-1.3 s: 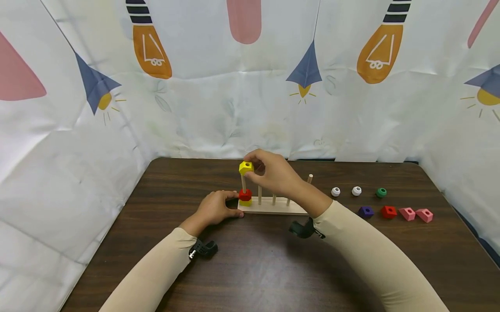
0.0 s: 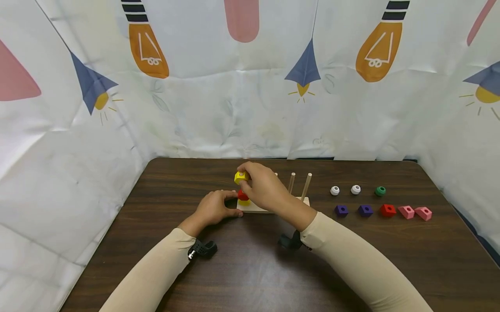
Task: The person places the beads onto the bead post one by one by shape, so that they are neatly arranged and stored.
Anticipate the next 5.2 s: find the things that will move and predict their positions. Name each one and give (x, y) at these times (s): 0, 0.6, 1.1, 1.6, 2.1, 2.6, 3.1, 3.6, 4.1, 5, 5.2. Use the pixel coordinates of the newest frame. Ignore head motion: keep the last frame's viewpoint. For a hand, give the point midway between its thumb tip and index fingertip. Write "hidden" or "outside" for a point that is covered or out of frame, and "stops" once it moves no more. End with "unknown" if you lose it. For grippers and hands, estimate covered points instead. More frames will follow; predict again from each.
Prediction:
yellow hexagonal bead: (241, 178) (242, 183) (243, 187) stops
purple square bead: (341, 210) (341, 210) (341, 210) (341, 210) (341, 210) (341, 210) (341, 210) (341, 210) (341, 210) (340, 204) (339, 195)
right hand: (230, 178) (233, 182) (241, 174) (237, 185) (241, 188) (259, 202) (293, 209) (324, 206) (337, 212) (337, 206) (336, 198)

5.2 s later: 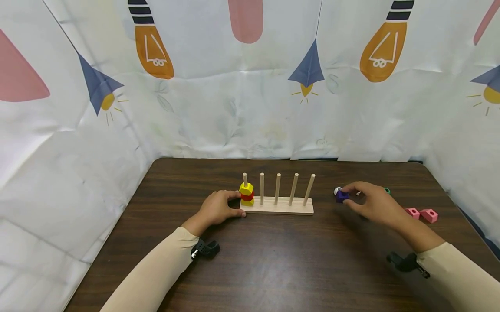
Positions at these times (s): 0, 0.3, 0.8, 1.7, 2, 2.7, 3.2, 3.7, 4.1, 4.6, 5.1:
purple square bead: (342, 196) (340, 185) (332, 173) (305, 171) (297, 171) (280, 170) (270, 170) (264, 171) (262, 173) (262, 177) (262, 184)
right hand: (339, 198) (336, 188) (328, 175) (301, 173) (292, 174) (274, 173) (263, 172) (256, 173) (254, 175) (255, 178) (257, 180)

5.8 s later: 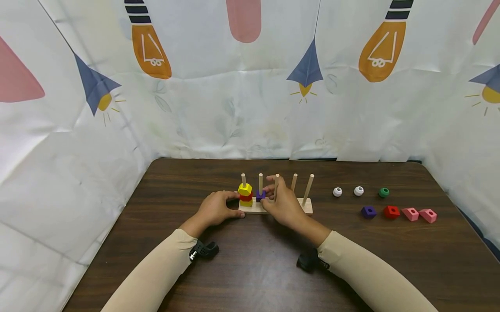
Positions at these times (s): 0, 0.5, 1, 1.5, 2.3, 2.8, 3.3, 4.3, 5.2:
purple square bead: (369, 212) (369, 212) (369, 212) (369, 212) (369, 212) (369, 212) (370, 211) (353, 202) (337, 176)
right hand: (257, 190) (257, 193) (258, 194) (266, 200) (312, 212) (349, 207) (359, 210) (346, 205) (330, 177)

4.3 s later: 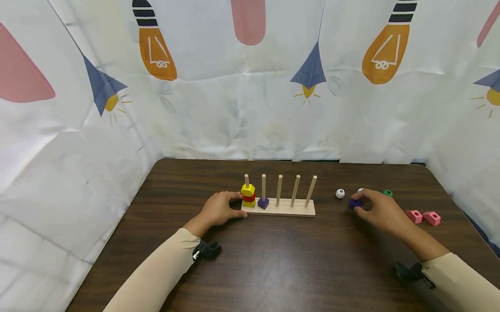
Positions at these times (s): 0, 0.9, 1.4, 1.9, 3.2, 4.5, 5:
purple square bead: (355, 204) (340, 177) (328, 169) (312, 170) (282, 172) (264, 177) (264, 182)
right hand: (349, 206) (333, 178) (320, 171) (304, 173) (273, 174) (253, 178) (256, 180)

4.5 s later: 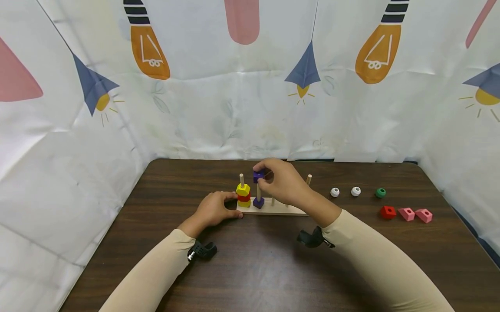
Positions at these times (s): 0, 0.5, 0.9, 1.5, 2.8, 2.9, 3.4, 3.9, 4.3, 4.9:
purple square bead: (259, 177) (259, 181) (259, 187) (259, 198) stops
right hand: (248, 178) (251, 180) (253, 185) (253, 196) (293, 216) (301, 217) (340, 206) (368, 205) (372, 209) (367, 213)

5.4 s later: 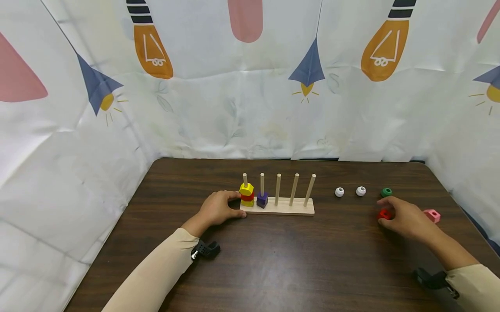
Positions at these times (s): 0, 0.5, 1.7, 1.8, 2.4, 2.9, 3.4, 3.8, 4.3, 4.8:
red square bead: (385, 214) (361, 208) (331, 174) (328, 172) (311, 169) (297, 171) (284, 170) (273, 171) (264, 171) (261, 176)
right hand: (374, 215) (353, 211) (321, 177) (318, 175) (301, 172) (286, 172) (272, 172) (261, 173) (251, 173) (249, 178)

